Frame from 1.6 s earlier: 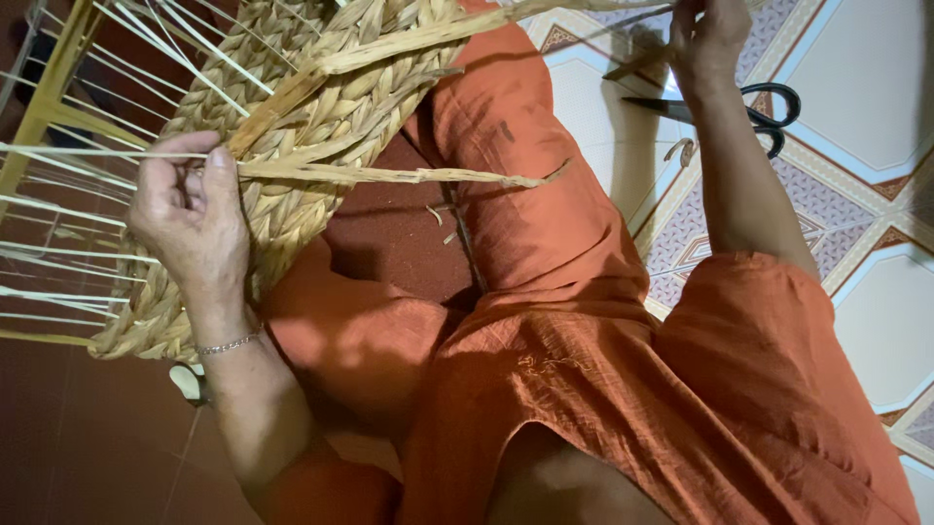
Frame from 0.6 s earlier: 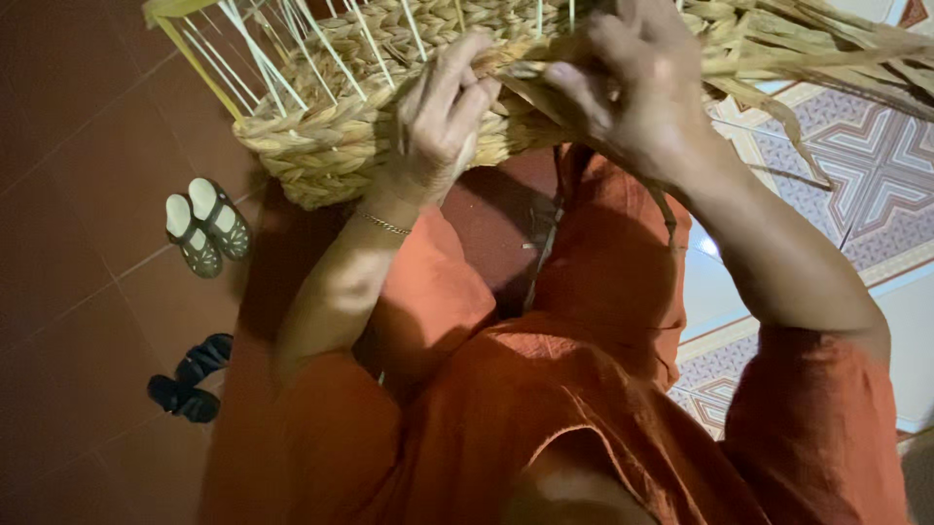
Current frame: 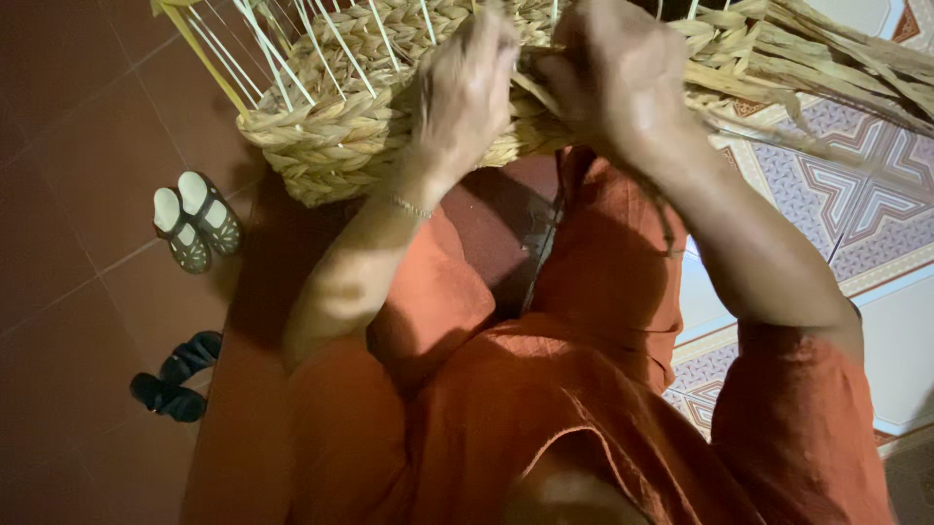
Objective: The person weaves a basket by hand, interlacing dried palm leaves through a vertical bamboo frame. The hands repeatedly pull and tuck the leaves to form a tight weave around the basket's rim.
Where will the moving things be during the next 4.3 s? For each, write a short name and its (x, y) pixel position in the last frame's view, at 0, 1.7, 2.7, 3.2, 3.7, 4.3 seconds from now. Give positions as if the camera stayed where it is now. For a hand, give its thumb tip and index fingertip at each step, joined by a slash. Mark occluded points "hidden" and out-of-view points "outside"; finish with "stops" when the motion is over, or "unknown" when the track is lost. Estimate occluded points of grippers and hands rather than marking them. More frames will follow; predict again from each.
woven basket with upright frame: (438, 85) (428, 75) (402, 70) (410, 64) (401, 56) (404, 59)
dried palm leaf strip: (744, 95) (734, 51) (783, 45) (761, 23) (744, 7) (760, 9)
left hand: (507, 47)/(509, 34) (505, 32)/(509, 30) (494, 58)/outside (547, 15)/outside (514, 20)/(500, 52) outside
right hand: (555, 64)/(578, 44) (555, 22)/outside (605, 42)/(605, 19) unknown

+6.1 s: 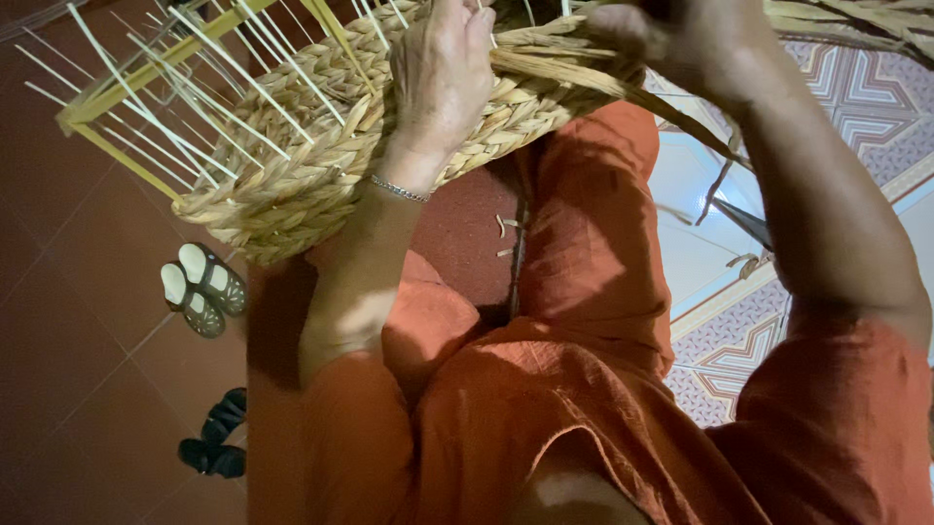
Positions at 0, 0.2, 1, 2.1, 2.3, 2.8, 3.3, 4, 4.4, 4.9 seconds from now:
woven basket with upright frame: (365, 117) (363, 120) (342, 124) (348, 120) (346, 117) (362, 116) (371, 97) stops
dried palm leaf strip: hidden hidden (656, 70) (646, 53) (671, 48) (650, 24) hidden hidden hidden hidden
dried palm leaf strip: hidden hidden hidden (822, 61) (846, 84) (801, 67) (774, 10) outside outside outside
left hand: (481, 10)/(475, 8) (478, 9)/(472, 19) (453, 36)/(457, 9) (464, 51)/(460, 22) (467, 38)/(461, 5) (484, 14)/outside (488, 35)/(489, 50) (498, 9)/(493, 5) outside outside

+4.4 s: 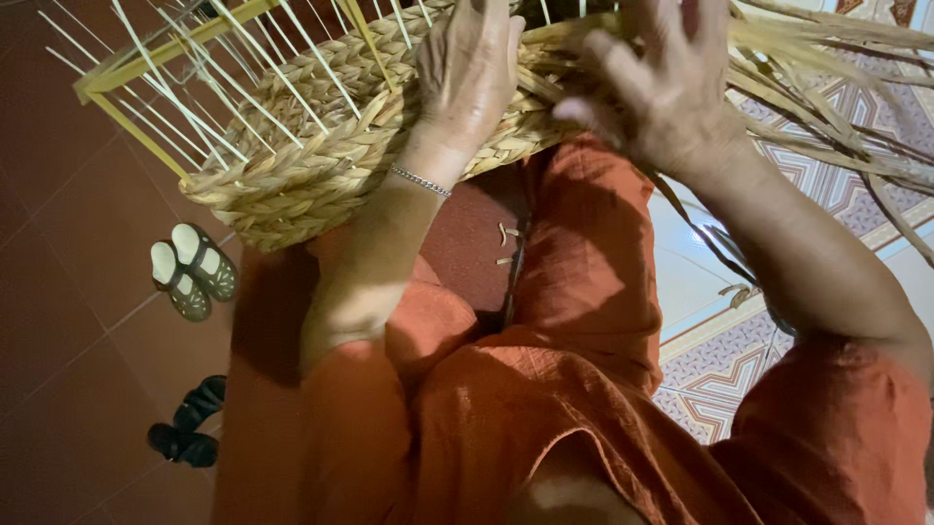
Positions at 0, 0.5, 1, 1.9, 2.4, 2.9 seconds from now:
dried palm leaf strip: (773, 44) (746, 20) (665, 66) (670, 72) (725, 62) (786, 50)
left hand: (504, 10)/outside (520, 22)/(539, 12) (578, 73)/outside (572, 35)/outside (522, 43)/(513, 40) (514, 8)/outside
right hand: (565, 97)/(600, 46) (598, 59)/(604, 41) (581, 34)/(581, 10) (599, 24)/(597, 25) unknown

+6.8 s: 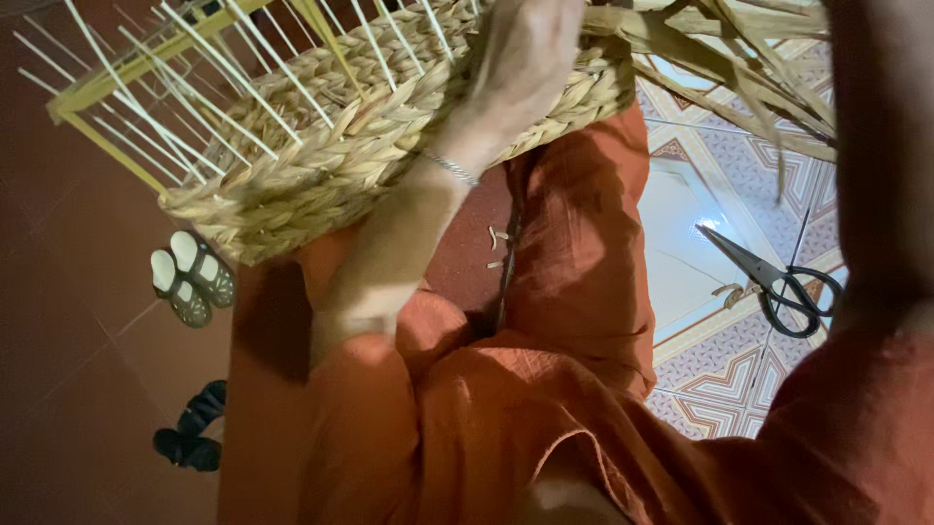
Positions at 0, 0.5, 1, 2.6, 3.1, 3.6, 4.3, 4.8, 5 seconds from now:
woven basket with upright frame: (358, 117) (351, 118) (344, 121) (345, 114) (349, 112) (346, 118) (338, 114) (321, 123) (313, 126)
dried palm leaf strip: (657, 29) (649, 44) (643, 57) hidden hidden (656, 6) (644, 10) (423, 58) (369, 72)
left hand: (586, 0)/(589, 3) (571, 41)/(567, 41) outside/(548, 7) outside outside outside outside/(524, 30) (248, 101)/(250, 137) (217, 130)/(228, 159)

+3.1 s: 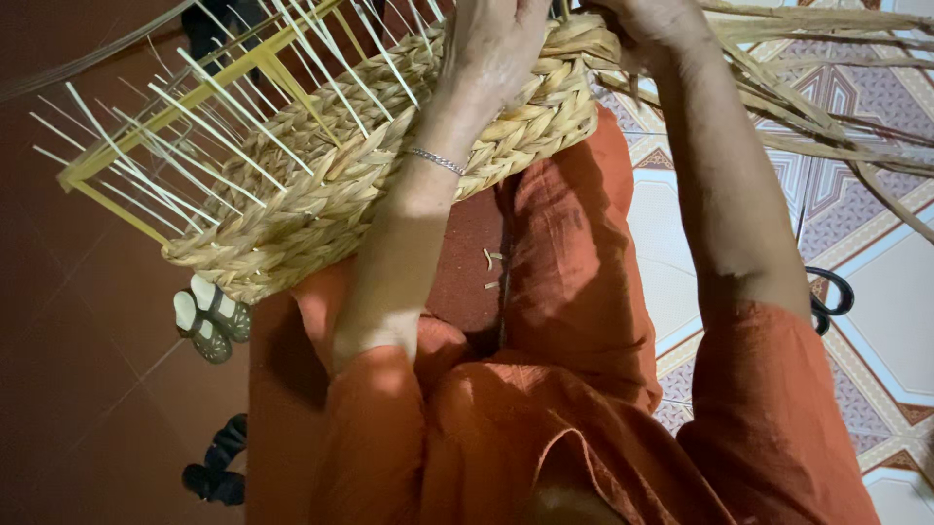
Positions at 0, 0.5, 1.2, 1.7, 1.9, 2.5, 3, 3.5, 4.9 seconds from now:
woven basket with upright frame: (343, 146) (340, 151) (333, 148) (317, 158) (310, 161) (310, 163) (350, 132) (362, 101) (306, 156)
dried palm leaf strip: hidden (628, 19) (618, 24) (407, 90) (359, 107) (383, 100) (427, 71) (442, 88) hidden
left hand: outside/(536, 15) outside/(553, 20) (514, 25)/(501, 55) (247, 145)/(251, 177) (221, 173)/(232, 199) (174, 206)/(186, 205) (237, 185)/(245, 199) (252, 164)/(266, 177) (263, 190)/(234, 182)
right hand: outside/(601, 6) outside outside (466, 51)/(466, 51) (427, 46)/(429, 46) (414, 84)/(425, 85) (420, 130)/(449, 146) (252, 244)/(223, 219) (280, 135)/(286, 123)

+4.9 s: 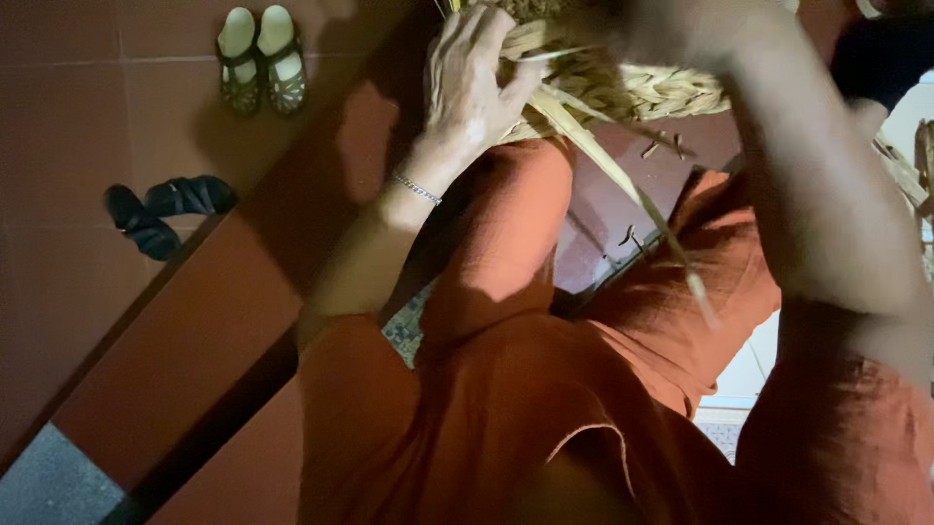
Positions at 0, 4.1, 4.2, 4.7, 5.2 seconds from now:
woven basket with upright frame: (591, 66) (587, 81) (582, 85) (530, 80) (526, 57)
left hand: (525, 58)/(510, 26) (544, 60)/(537, 53) (536, 39)/(532, 32) (475, 59)/(483, 48) (455, 49)/(457, 36)
right hand: (591, 24)/(598, 16) (580, 51)/(613, 31) (593, 59)/(620, 46) unknown

